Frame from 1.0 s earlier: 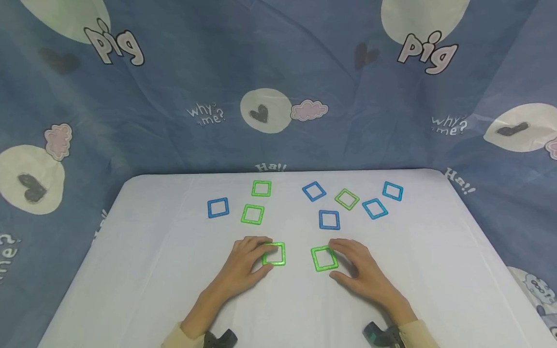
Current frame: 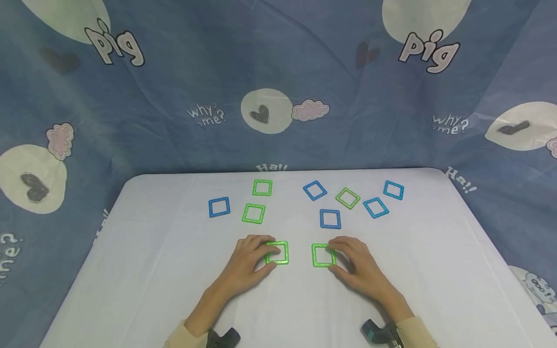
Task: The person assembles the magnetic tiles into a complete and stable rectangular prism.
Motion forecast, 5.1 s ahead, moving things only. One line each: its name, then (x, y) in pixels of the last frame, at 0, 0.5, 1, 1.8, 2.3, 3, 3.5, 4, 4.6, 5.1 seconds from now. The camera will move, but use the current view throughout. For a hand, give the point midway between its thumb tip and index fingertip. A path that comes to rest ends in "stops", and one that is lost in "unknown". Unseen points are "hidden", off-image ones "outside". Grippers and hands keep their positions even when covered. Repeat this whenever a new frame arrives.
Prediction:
green square magnetic tile: (277, 252) (282, 251) (283, 251) (288, 250) (290, 250) stops
left hand: (271, 256) (276, 255) (277, 254) (281, 249) (284, 248) (287, 249) (287, 249) (287, 250) (280, 241) (247, 217)

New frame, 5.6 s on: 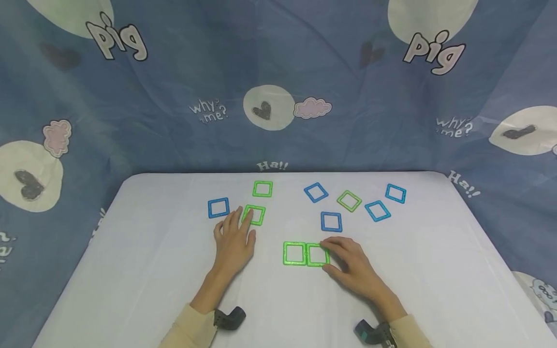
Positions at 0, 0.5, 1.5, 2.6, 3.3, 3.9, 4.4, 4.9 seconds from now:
green square magnetic tile: (253, 215) (254, 215) (254, 219) (247, 212) (248, 217) (255, 220) (262, 224) (269, 230)
left hand: (245, 219) (244, 220) (245, 225) (243, 221) (248, 227) (256, 230) (259, 235) (261, 233)

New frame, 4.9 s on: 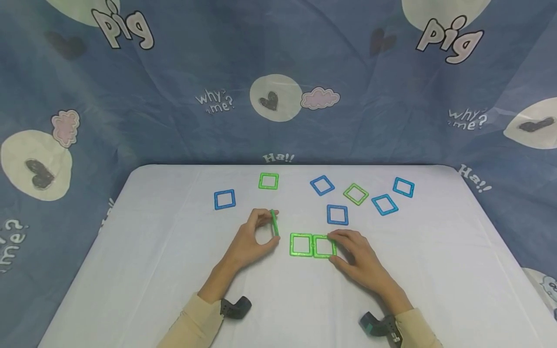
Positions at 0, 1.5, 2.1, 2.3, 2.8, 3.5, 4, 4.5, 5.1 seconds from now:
green square magnetic tile: (275, 223) (282, 237) (283, 239) (285, 240) stops
left hand: (267, 226) (278, 236) (279, 238) (280, 238) (282, 241) stops

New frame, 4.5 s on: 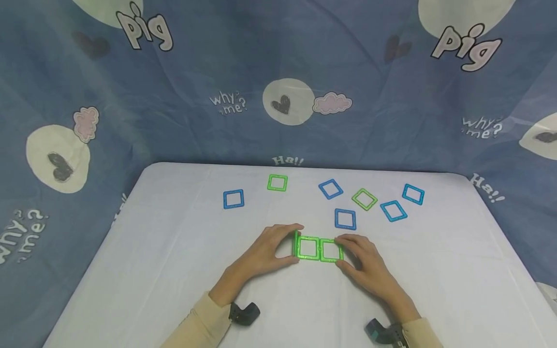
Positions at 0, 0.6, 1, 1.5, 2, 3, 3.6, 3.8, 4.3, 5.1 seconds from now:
blue square magnetic tile: (346, 218) (346, 218) (346, 218) (346, 218) (346, 218) (345, 218) (345, 220) (346, 220) (342, 218) (336, 224)
right hand: (327, 251) (327, 251) (326, 250) (329, 247) (337, 234) (335, 228) (336, 227) (337, 225) (337, 220) (332, 222)

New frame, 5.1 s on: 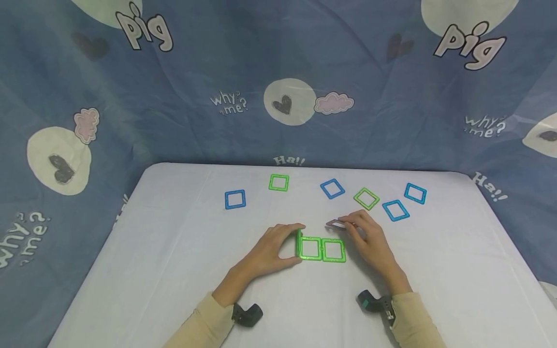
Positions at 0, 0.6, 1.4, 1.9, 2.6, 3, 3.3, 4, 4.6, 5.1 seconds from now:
blue square magnetic tile: (338, 224) (333, 227) (330, 229) (327, 230) (324, 232) (324, 231) (323, 231) (319, 232) (317, 232) (314, 231)
right hand: (333, 222) (329, 224) (324, 227) (321, 228) (317, 229) (316, 229) (315, 228) (311, 229) (309, 228) (307, 228)

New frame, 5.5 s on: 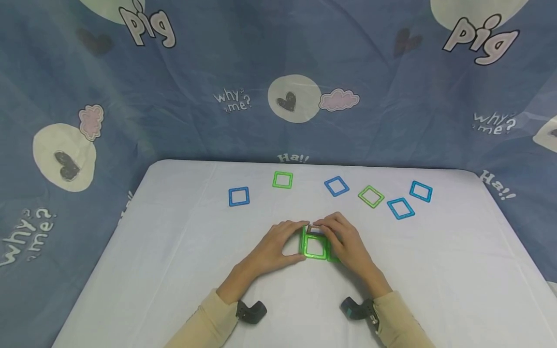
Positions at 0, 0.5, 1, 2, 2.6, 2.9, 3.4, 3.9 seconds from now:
right hand: (309, 225) (308, 226) (307, 226) (327, 224) (331, 218) (338, 212) (334, 203) (337, 193)

